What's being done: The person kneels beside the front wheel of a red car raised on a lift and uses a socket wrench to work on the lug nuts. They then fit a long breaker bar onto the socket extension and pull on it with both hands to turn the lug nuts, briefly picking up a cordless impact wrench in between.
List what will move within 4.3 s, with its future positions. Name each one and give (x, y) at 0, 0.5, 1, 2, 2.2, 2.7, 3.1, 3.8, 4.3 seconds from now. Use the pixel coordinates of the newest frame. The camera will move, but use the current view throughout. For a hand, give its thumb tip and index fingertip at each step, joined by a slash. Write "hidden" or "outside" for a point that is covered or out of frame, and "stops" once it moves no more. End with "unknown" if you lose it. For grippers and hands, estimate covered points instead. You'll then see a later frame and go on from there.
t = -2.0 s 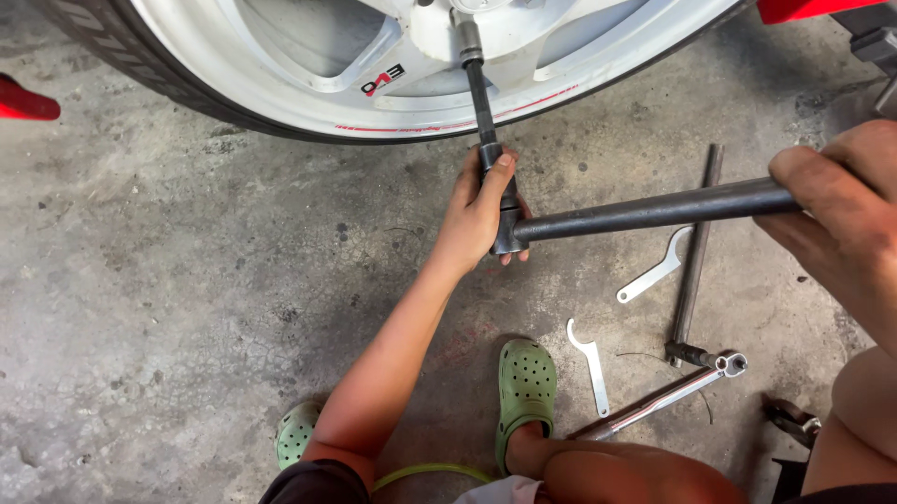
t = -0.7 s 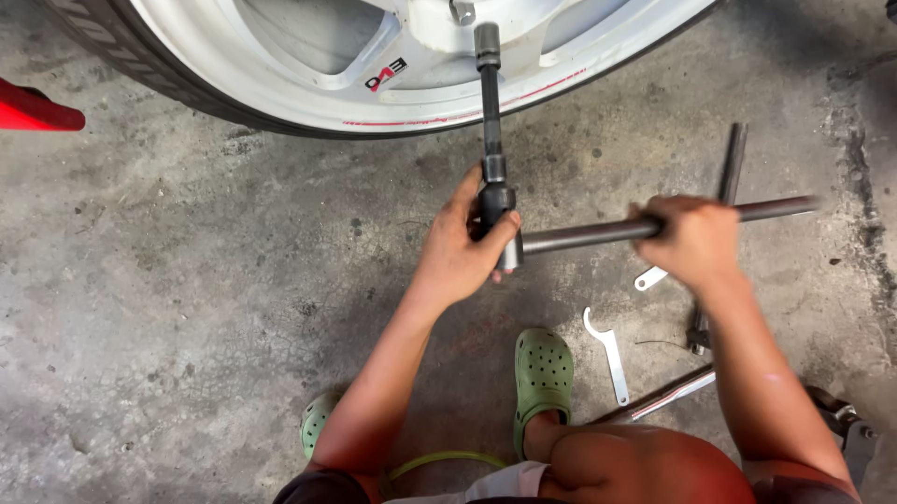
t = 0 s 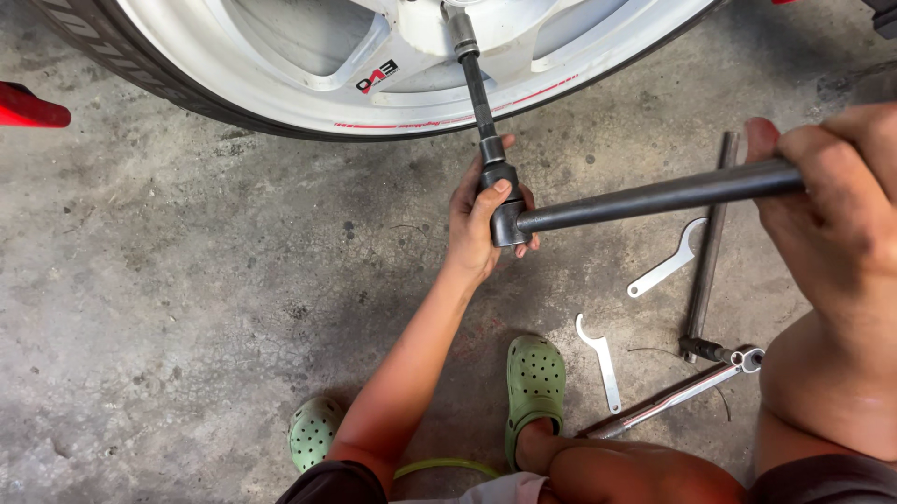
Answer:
long steel breaker bar with socket extension: (603, 209) (581, 205) (525, 209) (593, 207) (598, 197) (599, 195) (527, 210) (599, 214) (604, 199)
left hand: (501, 184)/(506, 137) (477, 177)/(495, 133) (510, 180)/(464, 137) (481, 182)/(489, 141) (491, 169)/(507, 130) (494, 161)/(497, 135) (517, 185)/(469, 136) (504, 204)/(479, 155) (488, 187)/(496, 141)
right hand: (765, 167)/(782, 163) (731, 137)/(751, 141) (553, 214)/(546, 197) (763, 159)/(778, 167) (764, 124)/(769, 114) (707, 155)/(753, 161) (557, 211)/(556, 202) (695, 171)/(717, 193) (735, 152)/(730, 147)

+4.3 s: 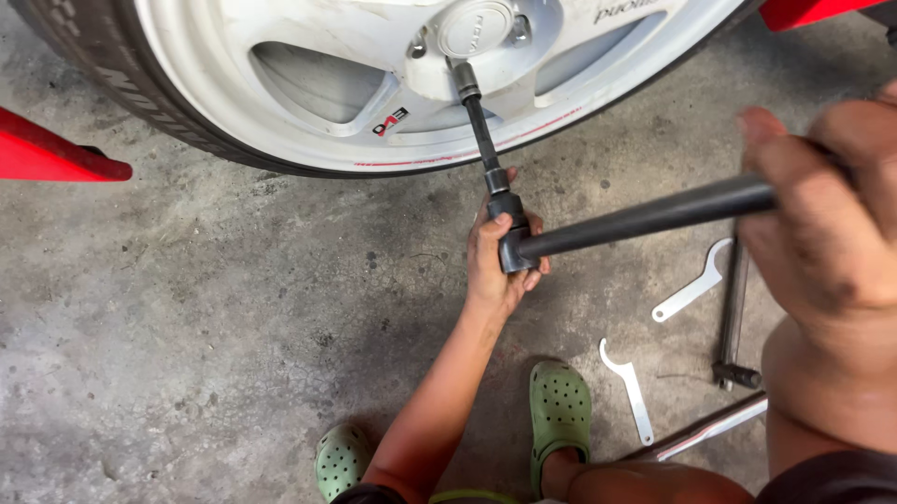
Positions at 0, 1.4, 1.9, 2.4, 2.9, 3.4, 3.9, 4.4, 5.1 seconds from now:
long steel breaker bar with socket extension: (610, 227) (583, 266) (603, 229) (594, 227) (544, 234) (570, 274) (601, 239) (596, 237) (574, 214)
left hand: (498, 218)/(507, 174) (523, 257)/(490, 213) (494, 219)/(490, 177) (491, 212)/(497, 169) (522, 213)/(476, 171) (535, 262)/(493, 219) (497, 225)/(488, 185) (487, 221)/(501, 179) (483, 207)/(502, 165)
right hand: (728, 180)/(722, 175) (625, 232)/(649, 250) (747, 183)/(766, 184) (737, 178)/(754, 179) (560, 221)/(580, 222) (598, 245)/(614, 259) (749, 192)/(763, 210) (738, 195)/(749, 205) (717, 122)/(700, 131)

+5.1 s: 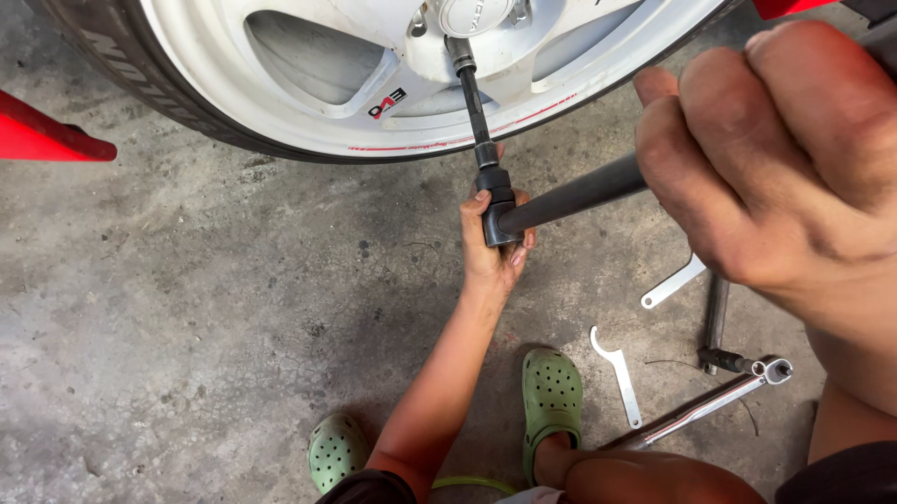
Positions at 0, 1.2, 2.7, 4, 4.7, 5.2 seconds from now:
long steel breaker bar with socket extension: (575, 196) (583, 246) (596, 204) (612, 211) (639, 187) (616, 208)
left hand: (480, 192)/(498, 150) (534, 242)/(488, 194) (520, 188)/(501, 171) (501, 210)/(504, 173) (524, 177)/(531, 157) (548, 202)/(517, 166)
right hand: (726, 96)/(710, 105) (626, 216)/(646, 229) (656, 178)/(698, 194) (776, 148)/(797, 153) (839, 120)/(878, 106) (679, 188)/(704, 177)

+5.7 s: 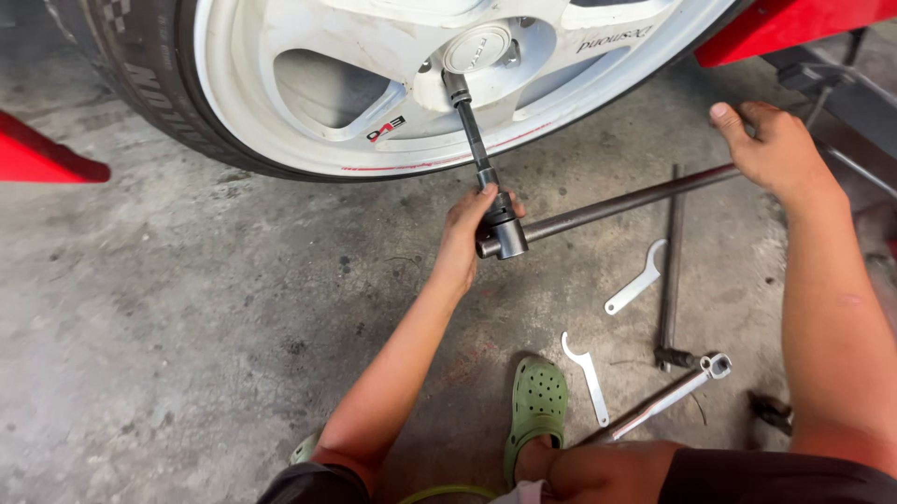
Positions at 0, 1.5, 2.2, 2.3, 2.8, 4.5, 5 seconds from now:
long steel breaker bar with socket extension: (582, 216) (613, 258) (648, 200) (643, 189) (588, 208) hidden hidden
left hand: (493, 187)/(509, 195) (508, 213)/(525, 227) (491, 138)/(525, 152) (486, 132)/(525, 144) (461, 142)/(495, 152) unknown
right hand: (709, 122)/(724, 130) (745, 190)/(745, 209) outside outside (754, 122)/(750, 164) (575, 237)/(600, 195) unknown

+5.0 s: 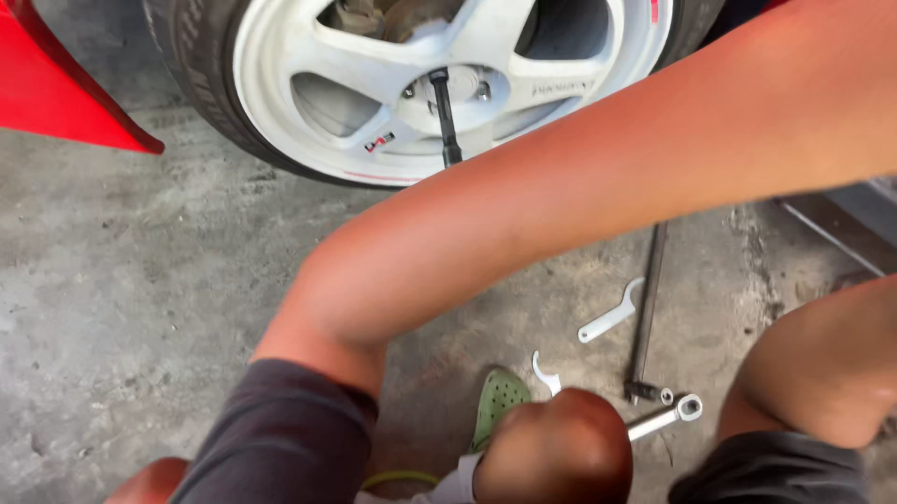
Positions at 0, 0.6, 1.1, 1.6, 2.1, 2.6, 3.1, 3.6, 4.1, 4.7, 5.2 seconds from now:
long steel breaker bar with socket extension: hidden (545, 225) (449, 247) (458, 246) (447, 180) (448, 150) (424, 272) (426, 257) (472, 280) (469, 260) (470, 255)

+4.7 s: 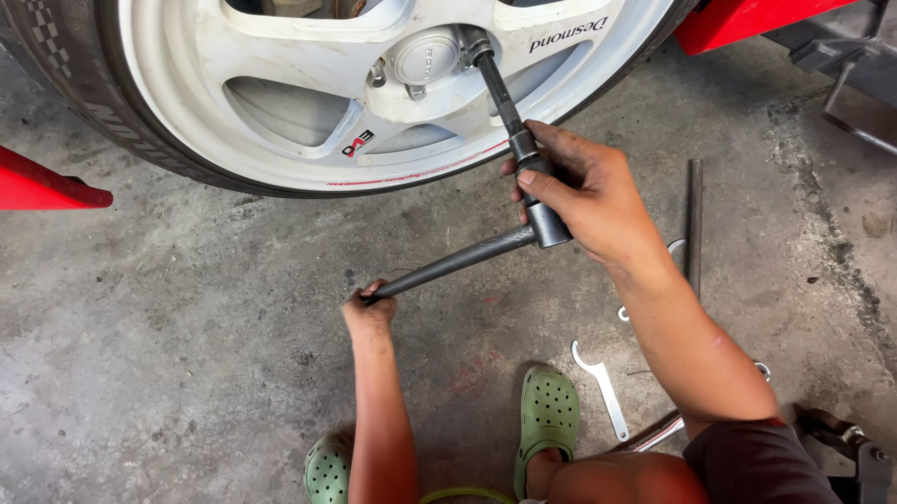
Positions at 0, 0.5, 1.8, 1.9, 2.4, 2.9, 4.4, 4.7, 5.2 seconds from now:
long steel breaker bar with socket extension: (484, 251) (484, 244) (619, 189) (627, 188) (558, 214) (492, 272) (525, 301) (502, 256) (488, 241)
left hand: (358, 285)/(359, 290) (345, 304)/(349, 302) (473, 212)/(474, 203) (503, 231)/(496, 222) (503, 279)/(494, 271) (452, 282)/(426, 257) (456, 310)/(448, 328) (434, 283)/(423, 299) (352, 282)/(339, 315)
right hand: (523, 179)/(517, 125) (522, 157)/(511, 106) (825, 94)/(804, 115) (778, 113)/(759, 133) (585, 185)/(579, 187) (444, 267)/(437, 275) (552, 257)/(531, 213) (539, 197)/(522, 161) (564, 173)/(515, 142)

